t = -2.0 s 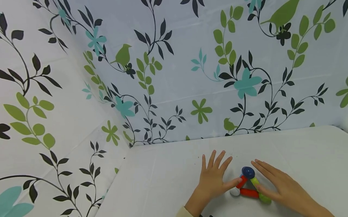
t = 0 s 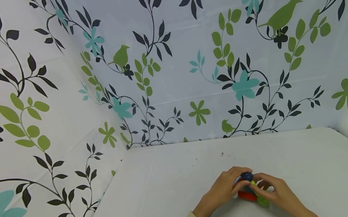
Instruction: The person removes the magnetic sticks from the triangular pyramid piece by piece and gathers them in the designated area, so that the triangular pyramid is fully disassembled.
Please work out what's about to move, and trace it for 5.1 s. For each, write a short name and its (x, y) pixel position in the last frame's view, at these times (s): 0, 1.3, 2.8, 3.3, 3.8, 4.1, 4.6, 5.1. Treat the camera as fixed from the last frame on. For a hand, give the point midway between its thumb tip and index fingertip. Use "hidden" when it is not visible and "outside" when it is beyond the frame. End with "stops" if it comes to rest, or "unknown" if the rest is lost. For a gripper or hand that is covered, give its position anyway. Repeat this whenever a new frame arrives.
dark blue magnetic ball: (247, 177) (222, 171) (224, 174) stops
left hand: (247, 175) (221, 169) (221, 173) stops
right hand: (246, 183) (253, 177) (253, 174) (240, 174) (231, 177) (230, 176) (226, 177) (224, 176)

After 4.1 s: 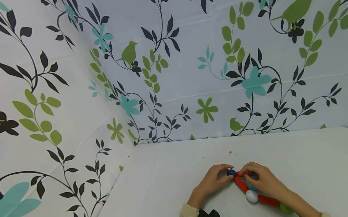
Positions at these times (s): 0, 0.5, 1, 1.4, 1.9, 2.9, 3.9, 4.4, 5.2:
magnetic stick-and-ball pyramid: (264, 193) (264, 193) (264, 194) (265, 194) (266, 195) (273, 192) (272, 190) (269, 196) (271, 192)
dark blue magnetic ball: (232, 174) (231, 174) (232, 175) (232, 175) (231, 177) (232, 179) (229, 177) (228, 172) (216, 162)
red magnetic stick: (241, 174) (242, 174) (243, 174) (243, 175) (245, 176) hidden hidden hidden (250, 176)
left hand: (230, 171) (231, 173) (231, 173) (231, 174) (229, 176) (231, 178) (229, 176) (227, 171) (216, 161)
right hand: (238, 176) (234, 176) (232, 175) (233, 175) (234, 176) (232, 185) (232, 183) (240, 177) (254, 173)

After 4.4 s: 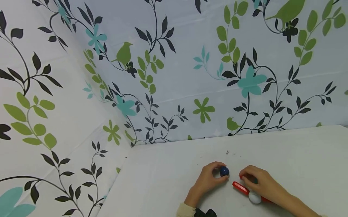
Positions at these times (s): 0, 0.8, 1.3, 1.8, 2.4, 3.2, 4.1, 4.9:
dark blue magnetic ball: (225, 172) (213, 162) (209, 157) stops
left hand: (224, 171) (213, 161) (209, 157) (207, 155) (208, 156) (215, 154) (233, 164) (248, 175)
right hand: (237, 177) (250, 172) (252, 171) (254, 171) stops

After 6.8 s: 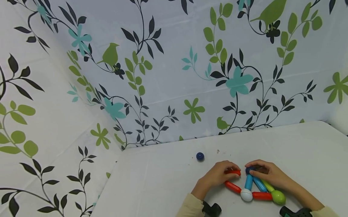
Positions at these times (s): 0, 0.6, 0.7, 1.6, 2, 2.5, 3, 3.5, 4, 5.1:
red magnetic stick: (233, 173) (224, 173) (222, 172) (199, 171) (193, 168) (189, 163) (188, 160) stops
left hand: (235, 172) (226, 172) (224, 172) (201, 171) (195, 168) (190, 162) (188, 159) (187, 158) (189, 158) (205, 170)

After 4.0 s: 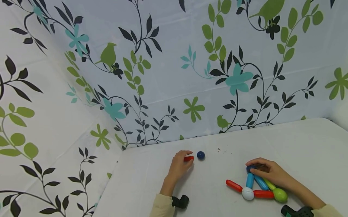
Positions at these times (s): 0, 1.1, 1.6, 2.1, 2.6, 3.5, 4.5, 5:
red magnetic stick: (234, 186) (234, 186) (234, 186) (234, 186) (235, 187) (226, 183) (203, 174) (195, 171)
left hand: (189, 157) (205, 169) (219, 173) (234, 183) (239, 189) (230, 183) (204, 174) (195, 171)

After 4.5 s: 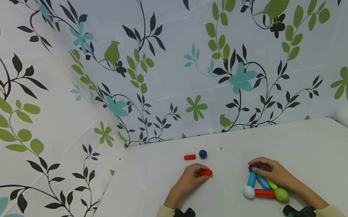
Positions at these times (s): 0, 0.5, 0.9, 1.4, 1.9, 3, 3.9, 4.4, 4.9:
magnetic stick-and-ball pyramid: (261, 185) (261, 185) (261, 185) (261, 186) (261, 185) (261, 185) (259, 186) (255, 188) (252, 189)
red magnetic stick: (206, 173) (197, 170) (192, 166) (190, 164) (190, 165) hidden (190, 165) stops
left hand: (206, 173) (197, 170) (192, 166) (189, 164) (189, 164) (201, 168) (217, 175) (224, 178) (234, 188)

